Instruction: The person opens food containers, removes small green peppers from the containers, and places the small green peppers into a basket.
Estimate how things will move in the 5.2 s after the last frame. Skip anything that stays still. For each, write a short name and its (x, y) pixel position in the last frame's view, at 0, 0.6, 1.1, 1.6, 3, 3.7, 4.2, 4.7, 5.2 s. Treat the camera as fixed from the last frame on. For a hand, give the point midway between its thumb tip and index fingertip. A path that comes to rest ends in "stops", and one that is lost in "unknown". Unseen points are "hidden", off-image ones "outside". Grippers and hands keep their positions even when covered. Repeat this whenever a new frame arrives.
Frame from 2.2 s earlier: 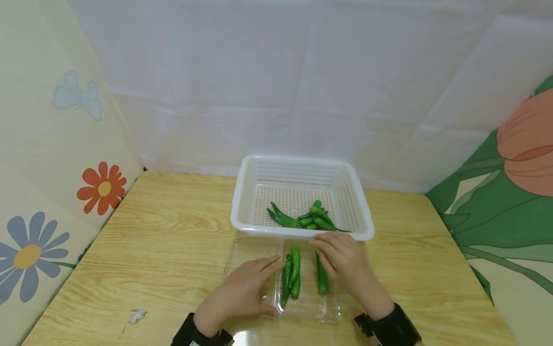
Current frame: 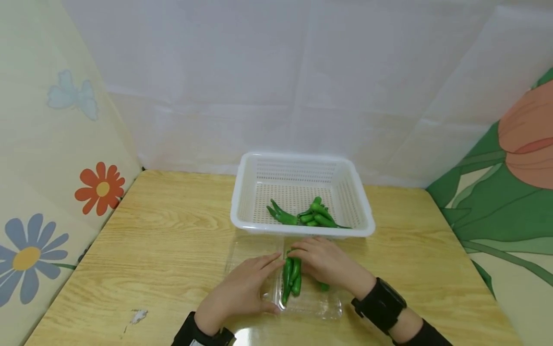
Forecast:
small green pepper: (296, 266) (294, 268) (294, 271) (297, 272) (294, 259) (298, 248) (304, 238) (310, 232) (313, 230)
right hand: (305, 262) (305, 264) (306, 267) (309, 267) (307, 258) (312, 246) (319, 237) (323, 231) (328, 229)

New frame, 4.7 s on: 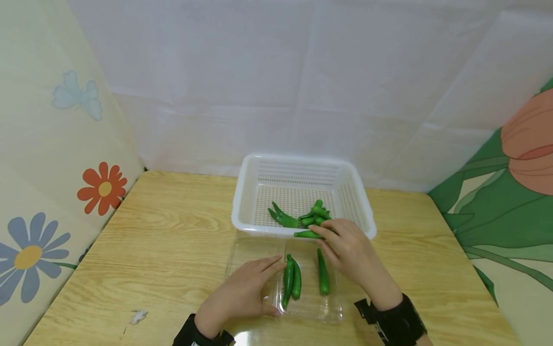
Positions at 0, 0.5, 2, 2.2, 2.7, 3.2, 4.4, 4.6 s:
small green pepper: (311, 235) (314, 233) (323, 221) stops
right hand: (325, 234) (329, 232) (340, 222) (342, 222) stops

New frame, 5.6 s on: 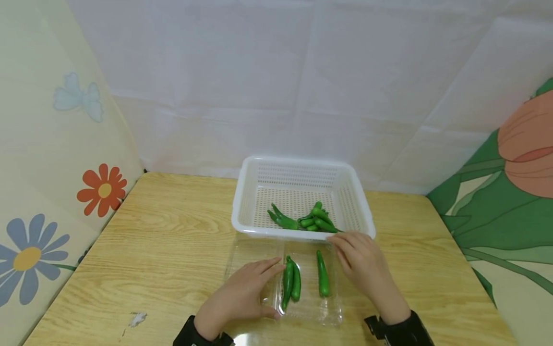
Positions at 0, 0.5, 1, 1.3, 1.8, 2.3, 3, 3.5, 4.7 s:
small green pepper: (323, 276) (323, 276) (323, 276) (323, 276) (323, 276) (321, 275) (319, 272) (318, 274) (311, 275)
right hand: (344, 242) (336, 255) (329, 263) (325, 268) (324, 278) (325, 283) (327, 291) (328, 290) (316, 278)

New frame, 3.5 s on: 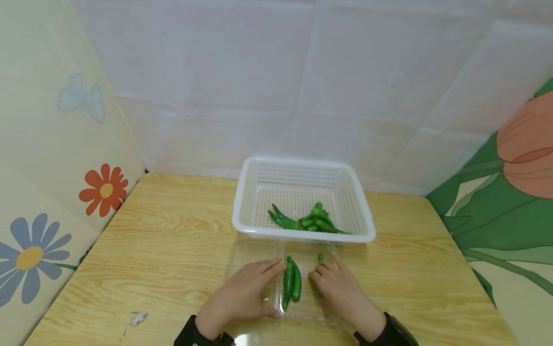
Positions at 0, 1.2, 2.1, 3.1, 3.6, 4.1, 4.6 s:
small green pepper: (319, 274) (311, 274) (308, 270) (321, 234) (330, 225) (342, 216) (344, 216)
right hand: (329, 290) (317, 278) (313, 269) (327, 235) (335, 228) (349, 219) (353, 217)

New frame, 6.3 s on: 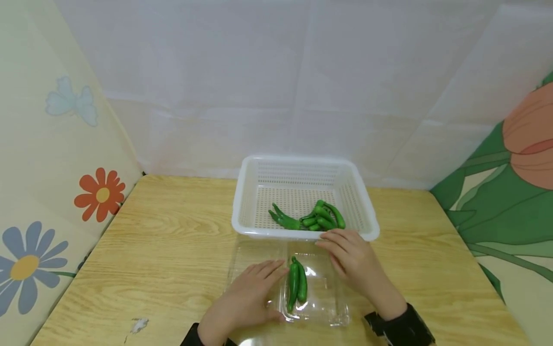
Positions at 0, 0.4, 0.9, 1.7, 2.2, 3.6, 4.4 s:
right hand: (334, 246) (324, 261) (316, 273) (312, 288) (310, 297) (314, 291) (313, 285)

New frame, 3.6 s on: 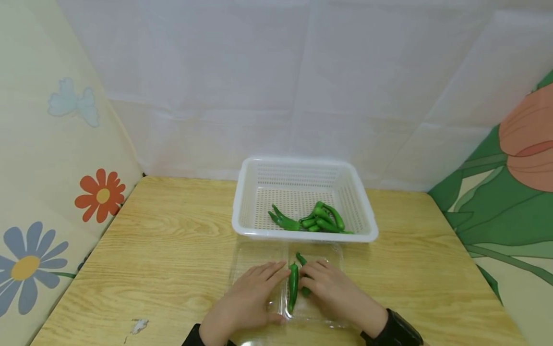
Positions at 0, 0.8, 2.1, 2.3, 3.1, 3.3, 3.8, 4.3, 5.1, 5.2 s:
small green pepper: (305, 274) (303, 278) (313, 242) (318, 235) (336, 227) (337, 224) (341, 224) (331, 224) stops
right hand: (314, 292) (313, 285) (329, 248) (331, 242) (346, 228) (349, 226) (354, 225) (353, 225) (346, 234) (342, 236)

